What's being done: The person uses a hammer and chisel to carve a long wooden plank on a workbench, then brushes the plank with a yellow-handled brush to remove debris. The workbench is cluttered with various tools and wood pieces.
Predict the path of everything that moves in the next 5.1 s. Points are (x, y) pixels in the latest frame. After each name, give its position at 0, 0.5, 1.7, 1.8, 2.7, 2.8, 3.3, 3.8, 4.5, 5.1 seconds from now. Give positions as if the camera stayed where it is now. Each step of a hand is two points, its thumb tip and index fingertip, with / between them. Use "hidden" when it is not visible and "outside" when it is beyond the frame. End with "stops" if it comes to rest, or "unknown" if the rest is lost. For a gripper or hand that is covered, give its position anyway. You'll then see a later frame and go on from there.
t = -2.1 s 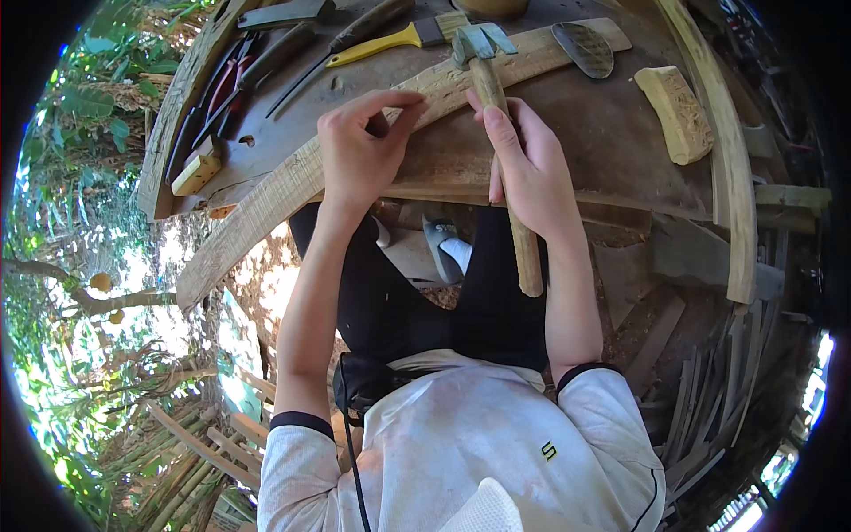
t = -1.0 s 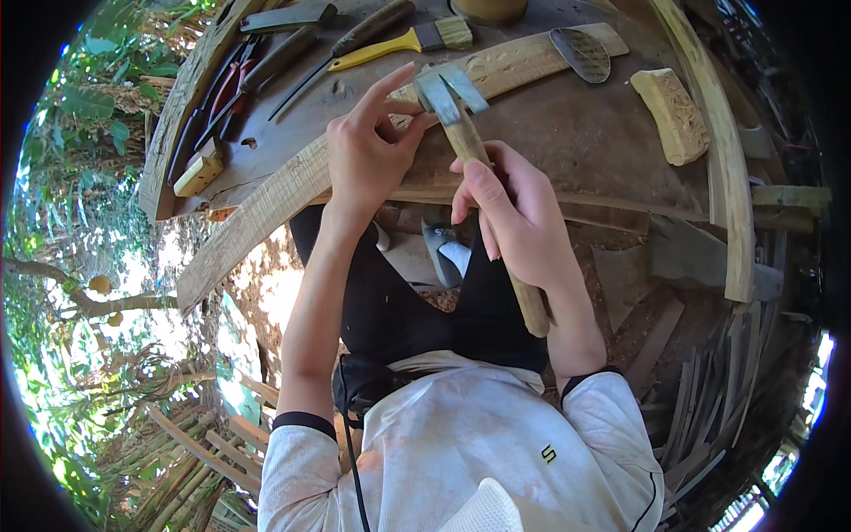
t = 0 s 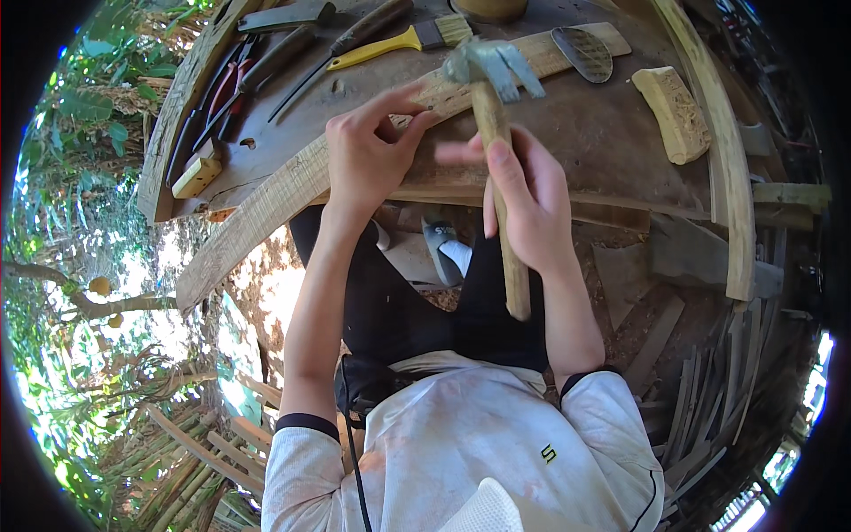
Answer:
claw hammer with wooden handle: (501, 166) (505, 144) (504, 144) (504, 144) (501, 190) (494, 191) (503, 145) (507, 145) (512, 156) (490, 208)
left hand: (427, 116)/(419, 78) (420, 114)/(418, 105) (418, 111)/(414, 102) (419, 111)/(415, 102) (420, 117)/(402, 66) (421, 117)/(404, 66) (415, 112)/(416, 102) (406, 114)/(410, 104) (422, 119)/(418, 85) (414, 122)/(404, 70)
right hand: (496, 140)/(470, 144) (487, 100)/(477, 114) (486, 105)/(478, 114) (486, 105)/(478, 114) (482, 162)/(460, 171) (483, 157)/(461, 167) (486, 107)/(477, 117) (487, 104)/(479, 115) (504, 121)/(483, 125) (470, 181)/(457, 185)

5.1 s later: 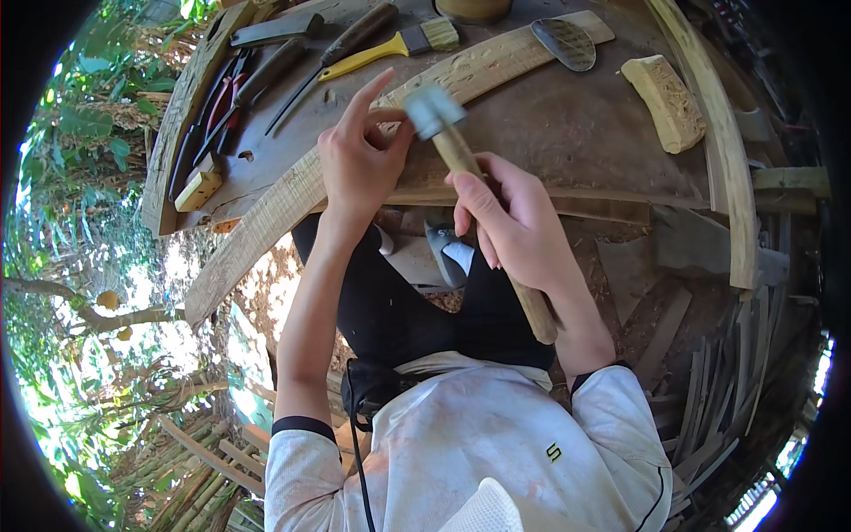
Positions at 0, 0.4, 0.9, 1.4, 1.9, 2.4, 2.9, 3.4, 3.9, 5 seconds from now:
claw hammer with wooden handle: (484, 206) (484, 197) (484, 184) (489, 131) (490, 131) (495, 135) (474, 160) (471, 162) (489, 140) (493, 146)
small thin metal chisel: (408, 117) (424, 120) (423, 118) (426, 119) (403, 88) (409, 90) (411, 93) (411, 93) (410, 90) (409, 86)
left hand: (408, 125)/(395, 75) (414, 131)/(403, 79) (414, 128)/(413, 103) (414, 119)/(414, 113) (398, 91)/(390, 86) (407, 98)/(397, 81) (406, 101)/(382, 63) (417, 106)/(373, 61) (410, 98)/(401, 86) (405, 94)/(394, 76)
right hand: (462, 180)/(452, 185) (472, 181)/(452, 184) (476, 160)/(453, 166) (467, 93)/(459, 110) (468, 93)/(459, 106) (479, 93)/(461, 107) (453, 125)/(439, 141) (448, 128)/(436, 143) (475, 107)/(456, 116) (476, 102)/(461, 118)

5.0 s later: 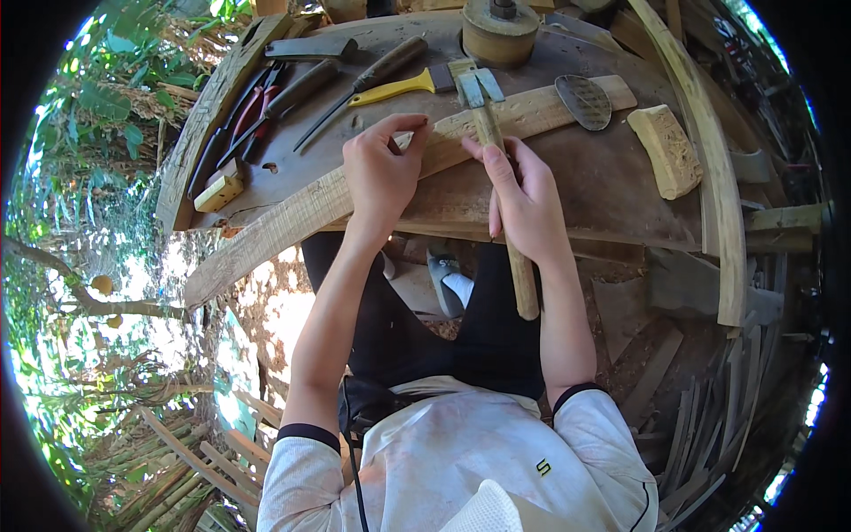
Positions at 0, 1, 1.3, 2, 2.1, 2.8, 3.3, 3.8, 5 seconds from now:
claw hammer with wooden handle: (503, 186) (475, 199) (494, 181) (497, 185) (497, 186) (489, 197) (484, 198) (480, 201) (503, 186)
left hand: (426, 130)/(417, 111) (426, 135)/(405, 96) (428, 131)/(423, 115) (425, 126)/(420, 117) (425, 127)/(421, 117) (428, 134)/(410, 96) (428, 136)/(408, 96) (426, 136)/(406, 95) (428, 131)/(424, 116)
right hand: (492, 146)/(476, 158) (460, 166)/(446, 180) (484, 146)/(465, 151) (489, 141)/(469, 152) (488, 141)/(469, 152) (480, 160)/(459, 179) (476, 163)/(454, 181) (466, 163)/(449, 180) (490, 141)/(480, 156)

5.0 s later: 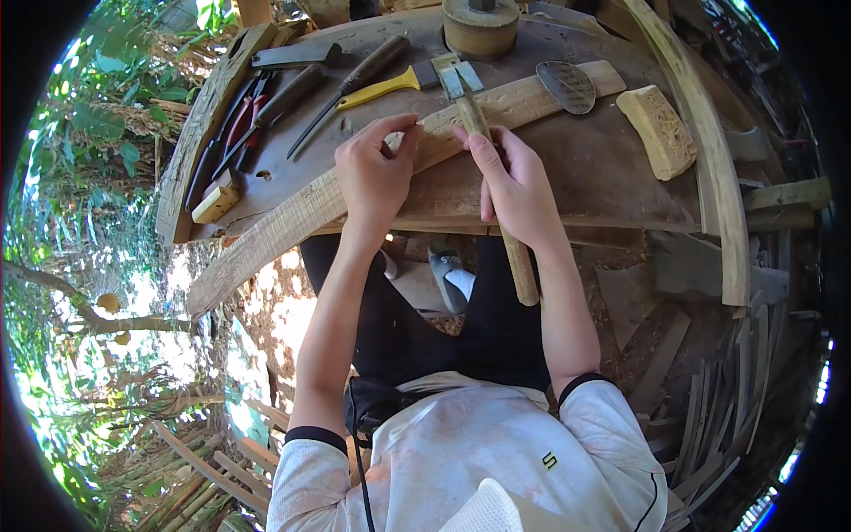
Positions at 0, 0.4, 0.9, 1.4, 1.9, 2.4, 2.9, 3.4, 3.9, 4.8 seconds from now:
claw hammer with wooden handle: (493, 177) (478, 200) (478, 198) (488, 181) (490, 178) (476, 195) (475, 196) (494, 180) (496, 180) (473, 198)
left hand: (415, 128)/(410, 113) (415, 135)/(393, 95) (418, 133)/(394, 94) (412, 124)/(409, 114) (414, 127)/(411, 117) (414, 136)/(388, 90) (415, 134)/(393, 92) (412, 125)/(411, 116) (413, 130)/(411, 120) (416, 138)/(389, 85)
right hand: (475, 133)/(468, 149) (464, 152)/(443, 168) (464, 157)/(445, 175) (474, 135)/(465, 152) (475, 134)/(463, 151) (462, 155)/(441, 173) (463, 154)/(445, 175) (482, 134)/(464, 146) (480, 135)/(464, 147) (457, 153)/(440, 171)

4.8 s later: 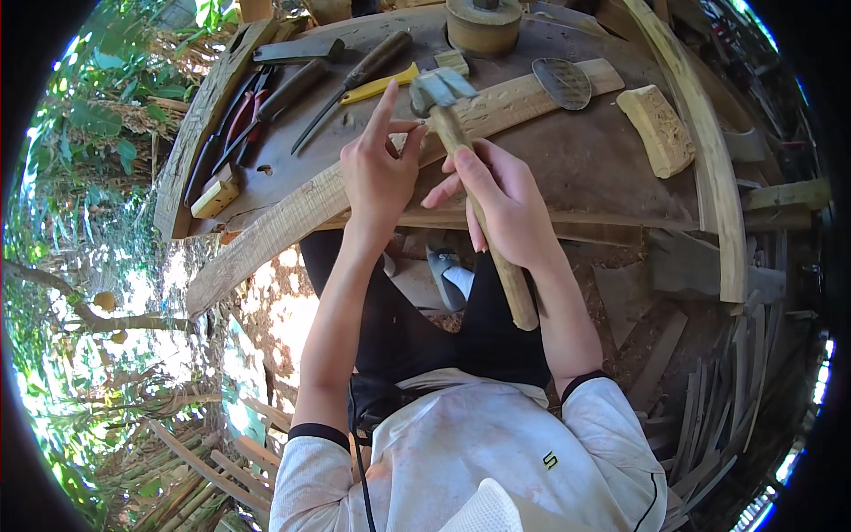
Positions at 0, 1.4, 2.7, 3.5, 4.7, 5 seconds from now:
claw hammer with wooden handle: (479, 193) (496, 177) (511, 168) (510, 163) (589, 159) (607, 167)
yellow-handled paintbrush: (404, 76) (404, 76) (404, 76) (404, 76) (370, 126) (379, 134)
left hand: (421, 133)/(396, 80) (418, 124)/(415, 116) (416, 130)/(411, 117) (388, 100)/(371, 78) (322, 139)/(329, 141) (325, 149)/(330, 174)
right hand: (464, 148)/(446, 166) (488, 128)/(470, 144) (498, 125)/(486, 143) (496, 112)/(491, 132) (577, 115)/(574, 129) (593, 134)/(610, 135)

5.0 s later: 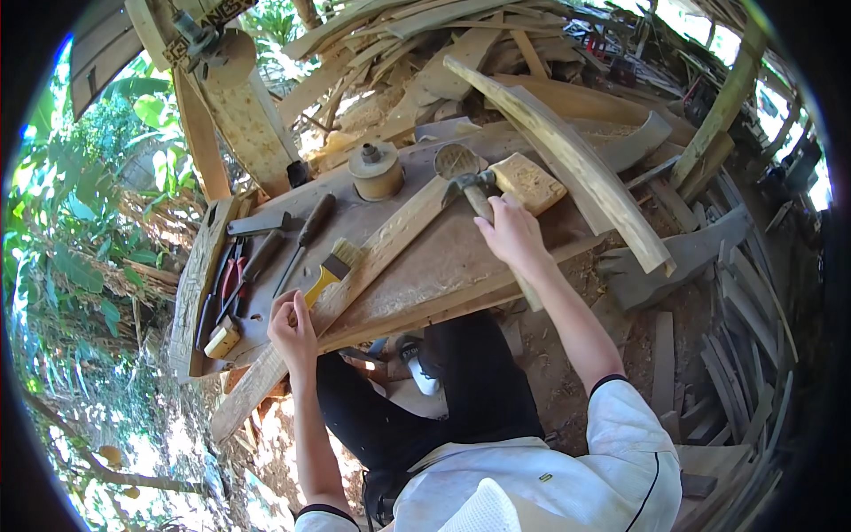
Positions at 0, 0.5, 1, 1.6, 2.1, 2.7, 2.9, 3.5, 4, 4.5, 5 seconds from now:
yellow-handled paintbrush: (327, 275) (330, 278) (319, 286) (240, 333) (317, 247) (401, 255) (396, 251) (264, 388) (243, 384) (259, 366) (276, 364)
long wooden plank: (348, 285) (348, 285) (344, 302) (324, 325) (374, 280) (368, 277) (357, 291) stops
left hand: (296, 295)/(304, 313) (307, 306)/(308, 320) (293, 316)/(295, 331) (222, 369)/(234, 385) (294, 283)/(301, 303) (365, 282)/(366, 289) (361, 324)/(355, 318) (235, 425)/(241, 410) (220, 441)/(238, 404) (223, 437)/(243, 398) (220, 433)/(240, 398)
right hand: (479, 218)/(493, 211) (484, 219)/(497, 205) (483, 217)/(496, 206) (476, 210)/(487, 199) (489, 224)/(490, 208) (391, 293)/(387, 278) (398, 282)/(386, 281) (306, 403)/(285, 383) (271, 415)/(255, 394) (288, 406)/(272, 389) (292, 384)/(286, 365)

